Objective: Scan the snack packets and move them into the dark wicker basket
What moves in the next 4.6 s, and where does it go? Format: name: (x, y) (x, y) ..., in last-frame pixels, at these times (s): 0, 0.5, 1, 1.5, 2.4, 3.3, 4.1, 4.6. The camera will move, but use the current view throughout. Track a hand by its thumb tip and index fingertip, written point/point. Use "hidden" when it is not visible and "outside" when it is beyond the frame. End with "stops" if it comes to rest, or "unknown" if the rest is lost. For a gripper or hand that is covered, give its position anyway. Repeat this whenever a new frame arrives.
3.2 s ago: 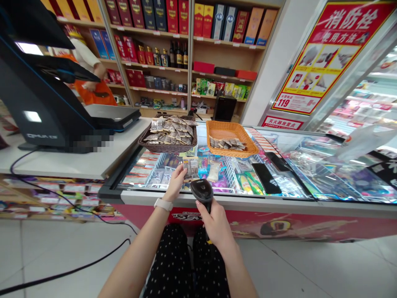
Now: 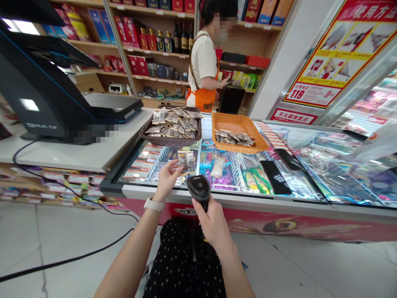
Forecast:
black handheld barcode scanner: (199, 189) (200, 189) (224, 189) (233, 190) (214, 193) (206, 193) (210, 193) (213, 192)
small clear snack packet: (186, 160) (186, 160) (209, 135) (223, 131) hidden hidden hidden hidden
small clear snack packet: hidden hidden hidden hidden (156, 117) (156, 116) (196, 140) (189, 157)
left hand: (185, 167)/(180, 161) (184, 167)/(180, 161) (209, 137)/(204, 135) (225, 132)/(228, 130) (163, 129)/(152, 127) (165, 132)/(153, 123) (192, 149)/(195, 130) (195, 161)/(191, 158)
right hand: (194, 199)/(193, 199) (195, 199)/(194, 196) (220, 197)/(216, 200) (230, 198)/(224, 202) (211, 203)/(207, 207) (203, 206)/(199, 207) (205, 207)/(202, 207) (208, 204)/(206, 202)

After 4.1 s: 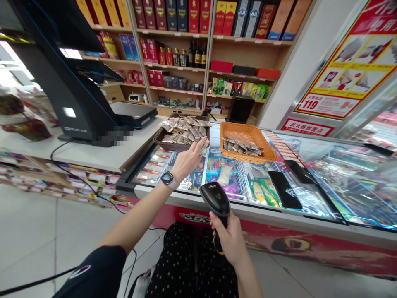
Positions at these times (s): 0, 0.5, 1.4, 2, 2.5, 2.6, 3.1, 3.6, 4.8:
black handheld barcode scanner: (215, 199) (218, 198) (209, 196) (210, 196) (220, 206) (225, 204) (242, 202) (241, 201) (221, 199)
small clear snack packet: (204, 147) (197, 163) (195, 165) (195, 166) (193, 161) (195, 157) (238, 137) hidden hidden
left hand: (200, 155)/(204, 138) (202, 166)/(199, 163) (196, 165)/(194, 161) (196, 167)/(194, 161) (195, 164)/(194, 165) (199, 159)/(198, 160) (242, 139)/(241, 135) (236, 142)/(237, 137) (168, 126)/(160, 124)
right hand: (210, 211)/(207, 211) (214, 209)/(211, 207) (204, 205)/(202, 201) (205, 206)/(203, 201) (217, 214)/(213, 214) (221, 212)/(217, 214) (237, 212)/(230, 218) (236, 211)/(229, 212) (216, 210)/(213, 214)

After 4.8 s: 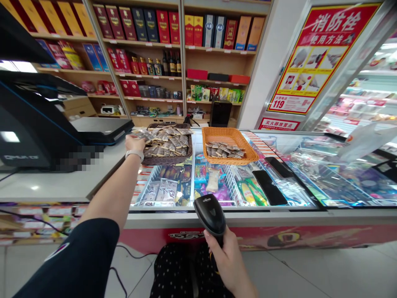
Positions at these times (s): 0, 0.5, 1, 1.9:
black handheld barcode scanner: (210, 214) (201, 215) (199, 212) (202, 210)
small clear snack packet: (140, 134) (170, 167) (184, 179) (186, 180)
left hand: (146, 140)/(136, 139) (171, 174)/(167, 167) (185, 187)/(180, 179) (186, 188)/(181, 180)
right hand: (205, 229)/(203, 234) (197, 231)/(194, 224) (195, 226)/(195, 219) (197, 224)/(197, 218)

